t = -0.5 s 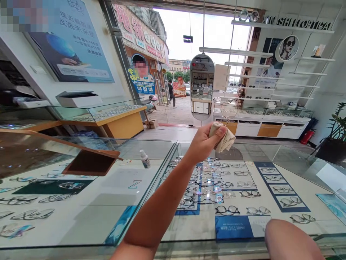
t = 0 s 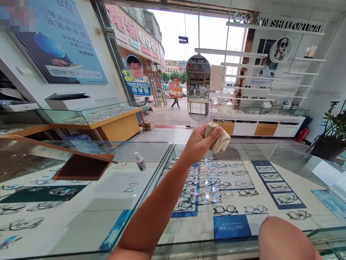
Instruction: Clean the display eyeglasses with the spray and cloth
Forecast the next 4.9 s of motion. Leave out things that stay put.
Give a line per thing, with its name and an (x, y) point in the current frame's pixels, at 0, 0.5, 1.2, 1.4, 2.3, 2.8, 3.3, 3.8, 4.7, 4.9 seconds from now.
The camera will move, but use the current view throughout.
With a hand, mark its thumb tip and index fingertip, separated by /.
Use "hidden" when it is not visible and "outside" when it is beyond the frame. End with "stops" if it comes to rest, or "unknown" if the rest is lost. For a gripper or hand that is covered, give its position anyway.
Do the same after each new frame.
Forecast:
beige cleaning cloth: (218, 137) (219, 134) (216, 134) (209, 130) (207, 130) (208, 131) (209, 129) (210, 131) (206, 132) (207, 132)
thin rose-gold metal eyeglasses: (217, 126) (220, 126) (224, 129) (218, 127) (216, 134) (217, 136) (217, 136) (218, 134) (213, 142) (214, 140)
left hand: (225, 127)/(219, 136) (225, 130)/(221, 131) (213, 120)/(217, 133) (201, 113)/(211, 124) (207, 117)/(213, 127) (218, 130)/(214, 127) (211, 117)/(214, 125) (219, 127)/(217, 125) (220, 125)/(211, 133) (211, 118)/(211, 129)

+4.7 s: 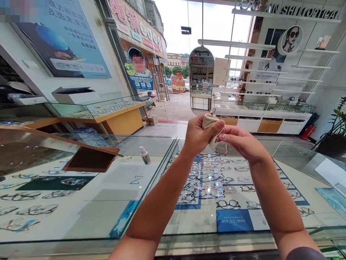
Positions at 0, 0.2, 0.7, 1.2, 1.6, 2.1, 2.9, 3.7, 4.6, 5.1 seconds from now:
beige cleaning cloth: (212, 127) (213, 127) (216, 123) (212, 128) (213, 126) (207, 124) (204, 120) (185, 116) (180, 121) (187, 123)
thin rose-gold metal eyeglasses: (218, 137) (220, 136) (223, 128) (220, 136) (222, 129) (215, 133) (234, 134) (220, 106) (219, 109) (224, 109)
left hand: (227, 119)/(216, 128) (217, 111)/(216, 124) (224, 121)/(225, 115) (223, 114)/(215, 122) (218, 117)/(217, 114) (210, 107)/(202, 105) (226, 131)/(218, 106) (215, 114)/(195, 95) (207, 117)/(193, 100) (213, 115)/(201, 102)
right hand: (217, 137)/(216, 140) (218, 134)/(218, 136) (225, 126)/(224, 130) (216, 135)/(213, 136) (223, 128)/(225, 133) (212, 134)/(215, 137) (232, 126)/(232, 132) (230, 121)/(241, 103) (236, 121)/(240, 105) (240, 119)/(247, 100)

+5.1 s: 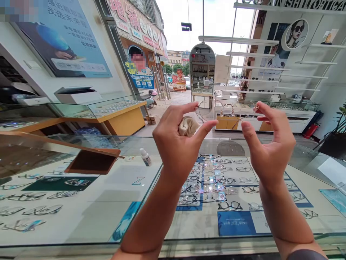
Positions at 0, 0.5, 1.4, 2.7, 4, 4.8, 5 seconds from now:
beige cleaning cloth: (188, 127) (185, 125) (174, 128) (183, 127) (186, 127) stops
thin rose-gold metal eyeglasses: (226, 112) (223, 111) (220, 109) (220, 111) (222, 111) (219, 111) (217, 106)
left hand: (215, 118)/(202, 105) (209, 117)/(197, 103) (207, 116)/(190, 99) (212, 117)/(196, 104) (210, 119)/(196, 100) (208, 116)/(192, 98) (208, 119)/(185, 97)
right hand: (244, 123)/(251, 102) (241, 126)/(250, 102) (243, 124)/(253, 99) (240, 123)/(242, 105) (242, 124)/(247, 104) (233, 127)/(245, 100) (244, 122)/(245, 98)

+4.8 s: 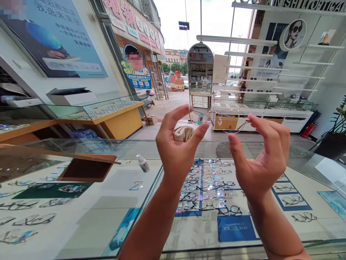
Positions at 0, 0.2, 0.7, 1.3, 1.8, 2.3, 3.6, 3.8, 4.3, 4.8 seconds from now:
beige cleaning cloth: (184, 134) (185, 137) (191, 137) (192, 136) (192, 137) (191, 139) (199, 151) (199, 153) (204, 162) (154, 190)
thin rose-gold metal eyeglasses: (218, 120) (216, 115) (218, 118) (218, 120) (219, 120) (221, 121) (222, 140) (222, 144) (217, 152) (214, 162)
left hand: (207, 124)/(190, 106) (206, 126)/(182, 106) (215, 128)/(186, 110) (214, 126)/(191, 108) (213, 127)/(191, 107) (219, 129)/(192, 113) (211, 129)/(210, 124) (214, 134)/(216, 128) (220, 135)/(218, 143) (171, 182)/(165, 184)
right hand: (233, 137)/(245, 112) (244, 132)/(246, 109) (254, 123)/(245, 115) (251, 122)/(243, 115) (252, 122)/(245, 117) (253, 122)/(247, 116) (219, 143)/(213, 124) (219, 142)/(213, 129) (224, 145)/(217, 142) (221, 163)/(223, 166)

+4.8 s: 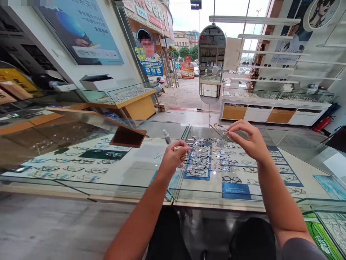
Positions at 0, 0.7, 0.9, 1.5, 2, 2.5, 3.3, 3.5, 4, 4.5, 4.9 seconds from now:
beige cleaning cloth: (179, 151) (160, 163) (161, 163) (161, 164) (162, 163) (187, 151) (209, 149) (207, 149) (208, 145) (207, 145) (203, 143)
thin rose-gold metal eyeglasses: (223, 133) (217, 166) (216, 177) (216, 182) stops
black-framed eyeglasses: hidden hidden hidden hidden (218, 172) (223, 142) (210, 139) (211, 142) (216, 142) (216, 142) (220, 138)
left hand: (190, 147)/(185, 148) (169, 161)/(167, 164) (170, 161)/(168, 164) (171, 162)/(169, 164) (171, 161)/(168, 164) (197, 149)/(193, 152) (215, 141)/(213, 145) (216, 141)/(212, 146) (218, 143)/(214, 147) (217, 143)/(214, 146) (212, 141)/(210, 143)
right hand: (228, 132)/(229, 136) (220, 165)/(220, 169) (220, 175)/(221, 177) (217, 173)/(219, 173) (214, 170)/(216, 170) (225, 144)/(220, 146) (215, 149)/(212, 139) (218, 149)/(214, 141) (218, 142)/(219, 145) (219, 142)/(220, 145) (226, 138)/(225, 140)

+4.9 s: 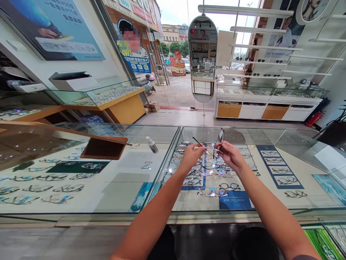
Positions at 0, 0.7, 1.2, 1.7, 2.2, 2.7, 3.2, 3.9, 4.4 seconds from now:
beige cleaning cloth: (196, 149) (195, 149) (194, 149) (188, 144) (188, 145) (186, 153) stops
black-framed eyeglasses: (215, 144) (215, 143) (211, 145) (209, 147) (220, 143) (228, 140) (228, 140) (229, 139) (223, 141)
small spray bottle: (152, 145) (152, 145) (152, 145) (152, 145) (152, 145) (152, 145) (150, 145) (192, 137) (198, 146)
left hand: (206, 147)/(204, 149) (207, 143)/(204, 149) (208, 147)/(207, 152) (203, 142)/(199, 144) (189, 147)/(192, 143) (179, 139)/(178, 136) (169, 141)/(158, 137) (199, 142)/(186, 124) (196, 140)/(203, 142)
right hand: (221, 144)/(220, 146) (221, 144)/(221, 146) (214, 153)/(213, 155) (213, 156)/(215, 158) (224, 144)/(225, 145) (231, 142)/(230, 141) (230, 142)/(228, 141) (230, 143)/(229, 143) (221, 146)/(223, 148)

